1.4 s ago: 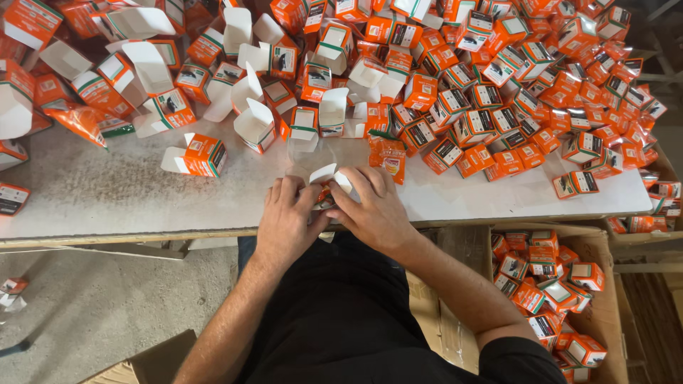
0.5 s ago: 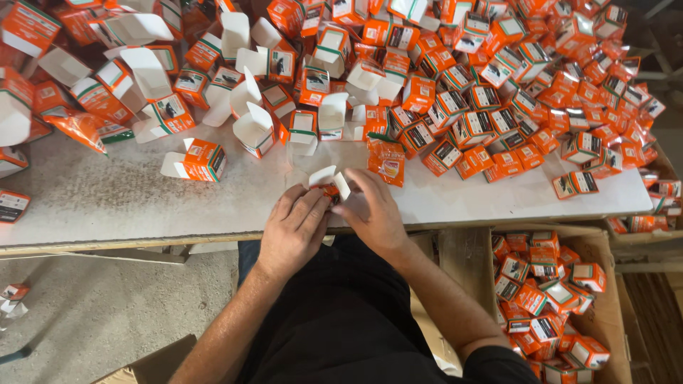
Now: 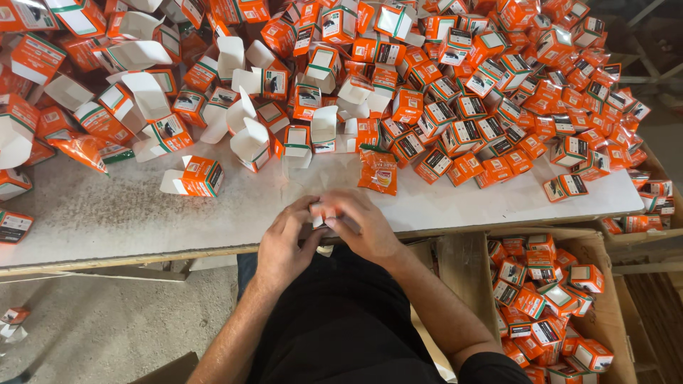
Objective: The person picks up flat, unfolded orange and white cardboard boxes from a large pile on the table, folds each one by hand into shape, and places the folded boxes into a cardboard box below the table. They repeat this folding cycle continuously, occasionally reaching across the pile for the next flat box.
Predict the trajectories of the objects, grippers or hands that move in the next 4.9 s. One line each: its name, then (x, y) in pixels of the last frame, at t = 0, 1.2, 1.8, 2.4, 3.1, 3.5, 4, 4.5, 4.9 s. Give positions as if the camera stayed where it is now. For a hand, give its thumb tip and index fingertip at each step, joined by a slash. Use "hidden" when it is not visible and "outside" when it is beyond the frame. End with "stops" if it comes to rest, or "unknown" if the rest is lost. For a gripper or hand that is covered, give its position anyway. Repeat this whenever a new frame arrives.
small orange and white carton: (323, 213) (436, 139) (461, 138) stops
small orange and white carton: (298, 143) (298, 143) (298, 143) (303, 202) (324, 212) (329, 215) (325, 202) stops
orange plastic packet: (378, 171) (378, 171) (369, 169) (371, 207) (346, 205) (353, 201) (361, 197) (351, 187) (328, 204)
left hand: (322, 231)/(309, 217) (305, 231)/(301, 216) (298, 188)/(290, 158) (279, 211)/(291, 192) (309, 232)/(315, 215) (337, 248)/(317, 222) (327, 222)/(323, 188) (332, 224)/(329, 182) (332, 223)/(323, 194)
right hand: (331, 223)/(324, 204) (430, 159)/(441, 135) (366, 185)/(371, 156) (368, 207)/(362, 191) (338, 199)/(337, 186) (336, 193)/(342, 181) (367, 206)/(367, 191) (353, 209)/(348, 200) (341, 222)/(334, 205)

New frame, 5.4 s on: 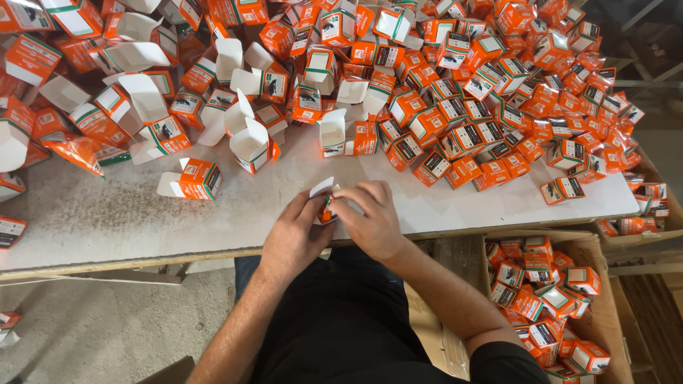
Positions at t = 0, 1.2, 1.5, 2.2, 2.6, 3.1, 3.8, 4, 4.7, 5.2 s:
small orange and white carton: (324, 206) (328, 208) (325, 215) (347, 211) (478, 115) hidden hidden hidden hidden hidden
small orange and white carton: (332, 133) (332, 133) (332, 133) (332, 133) (332, 133) (300, 145) (300, 174) (300, 174) (300, 174) (302, 168)
orange plastic packet: hidden hidden hidden hidden hidden hidden hidden hidden (218, 76) (373, 228)
left hand: (332, 226)/(326, 196) (324, 232)/(321, 217) (318, 226)/(306, 205) (324, 240)/(319, 214) (324, 238)/(318, 215) (227, 214)/(213, 205) (201, 51)/(199, 43) (196, 53)/(194, 48) (202, 89)/(202, 73) (303, 207)/(320, 189)
right hand: (335, 211)/(333, 200) (331, 215)/(337, 186) (331, 231)/(324, 204) (353, 224)/(345, 212) (471, 126)/(477, 107) (325, 178)/(320, 157) (312, 228)/(312, 219) (309, 228)/(309, 220) (311, 230)/(330, 192) (361, 220)/(356, 211)

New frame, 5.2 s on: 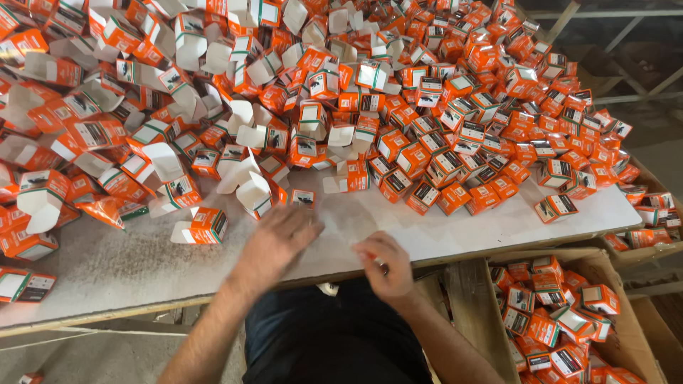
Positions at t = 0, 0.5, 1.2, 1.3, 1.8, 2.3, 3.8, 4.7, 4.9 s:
small orange and white carton: (301, 207) (321, 244) (326, 252) (328, 256) (336, 256) (330, 252) (340, 244) (333, 252) (333, 250)
orange plastic packet: (374, 259) (362, 253) (346, 244) (348, 241) (350, 232) (344, 238) (343, 250) hidden hidden
left hand: (304, 244)/(319, 225) (312, 242)/(315, 226) (310, 250)/(300, 254) (329, 269)/(315, 264) (335, 275)/(314, 273) (336, 267)/(318, 268) (337, 268)/(338, 244) (328, 266)/(313, 249) (331, 267)/(316, 247)
right hand: (362, 252)/(356, 244) (331, 274)/(329, 244) (342, 245)/(335, 234) (342, 241)/(336, 234) (350, 268)/(357, 219) (357, 261)/(341, 244) (342, 261)/(354, 237) (339, 274)/(334, 249) (335, 259)/(330, 245)

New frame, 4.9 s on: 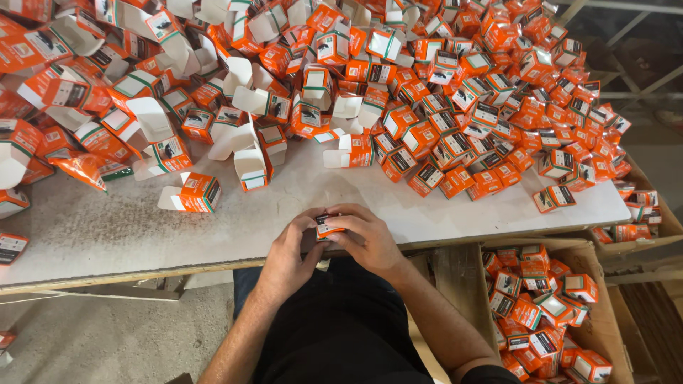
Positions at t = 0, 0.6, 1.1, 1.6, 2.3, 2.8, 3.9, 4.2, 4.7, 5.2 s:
small orange and white carton: (330, 226) (330, 227) (331, 228) (481, 116) hidden hidden hidden hidden hidden hidden
small orange and white carton: (196, 193) (196, 193) (196, 193) (196, 193) (196, 193) (196, 193) (196, 193) (188, 191) (175, 188) (176, 189)
left hand: (325, 244)/(312, 222) (325, 240)/(325, 229) (321, 252)/(324, 235) (317, 249)/(314, 230) (210, 69)/(213, 64) (227, 47)/(219, 34) (194, 0)/outside (252, 143)/(255, 109) (266, 150)/(253, 113) (270, 137)/(269, 116)
right hand: (331, 236)/(327, 221) (335, 237)/(331, 226) (334, 247)/(330, 231) (454, 133)/(457, 112) (340, 230)/(336, 219) (360, 239)/(357, 227) (359, 163)/(360, 127) (325, 166)/(321, 125) (278, 125)/(260, 91) (319, 114)/(309, 97)

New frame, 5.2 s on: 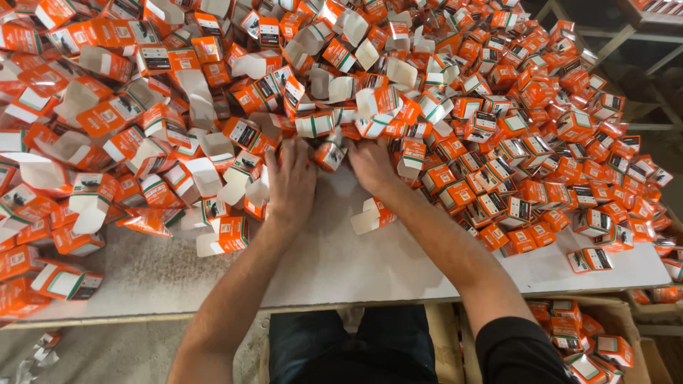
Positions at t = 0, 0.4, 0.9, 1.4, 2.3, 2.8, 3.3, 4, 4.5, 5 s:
small orange and white carton: (376, 214) (376, 214) (376, 214) (387, 220) (367, 274) (368, 265) (363, 263) (366, 264) (363, 266) (359, 264)
orange plastic packet: hidden (376, 146) (375, 279) (398, 262) hidden hidden (409, 248) (367, 265) (361, 266) (357, 263)
left hand: (308, 179)/(308, 159) (310, 169)/(306, 149) (374, 110)/(368, 89) (379, 216)/(395, 210) (355, 269)/(352, 257) (371, 277)/(355, 248) (368, 276)/(360, 237) (367, 278)/(357, 249) (363, 279)/(354, 254) (366, 278)/(356, 255)
right hand: (353, 154)/(345, 139) (391, 134)/(387, 117) (364, 263)/(365, 239) (373, 280)/(368, 263) (376, 264)/(383, 257) (380, 246)/(382, 243) (405, 263)/(416, 231) (381, 282)/(361, 267) (373, 279)/(368, 261) (366, 267)/(365, 255)

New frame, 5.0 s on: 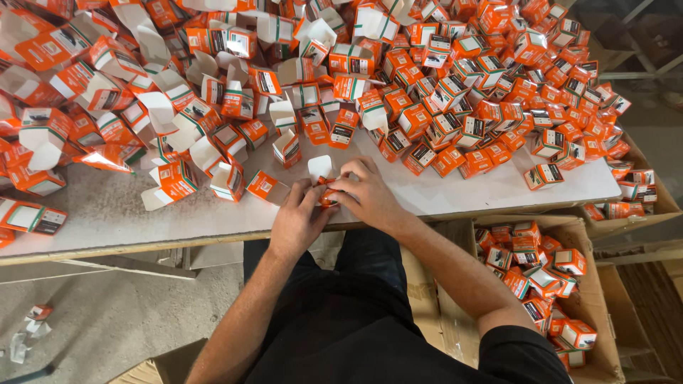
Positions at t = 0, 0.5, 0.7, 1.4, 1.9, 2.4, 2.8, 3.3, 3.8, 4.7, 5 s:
small orange and white carton: (323, 189) (328, 188) (328, 189) (331, 190) (331, 197) (331, 200) (356, 186) (380, 175) (380, 161) stops
orange plastic packet: hidden hidden hidden hidden hidden hidden hidden hidden hidden (325, 42) (377, 199)
left hand: (335, 210)/(323, 187) (335, 208)/(327, 189) (331, 208)/(311, 186) (328, 211)/(325, 190) (327, 217)/(315, 197) (331, 216)/(318, 185) (317, 96)/(319, 82) (255, 221)/(284, 200) (246, 305)/(251, 277) (309, 39)/(307, 40) (363, 189)/(370, 179)
right hand: (335, 199)/(333, 187) (330, 195)/(326, 178) (327, 192)/(327, 173) (343, 202)/(343, 175) (337, 202)/(340, 177) (334, 210)/(329, 196) (362, 205)/(356, 185) (376, 193)/(379, 175) (377, 178)/(382, 158) (363, 182)/(391, 152) (362, 193)/(358, 171)

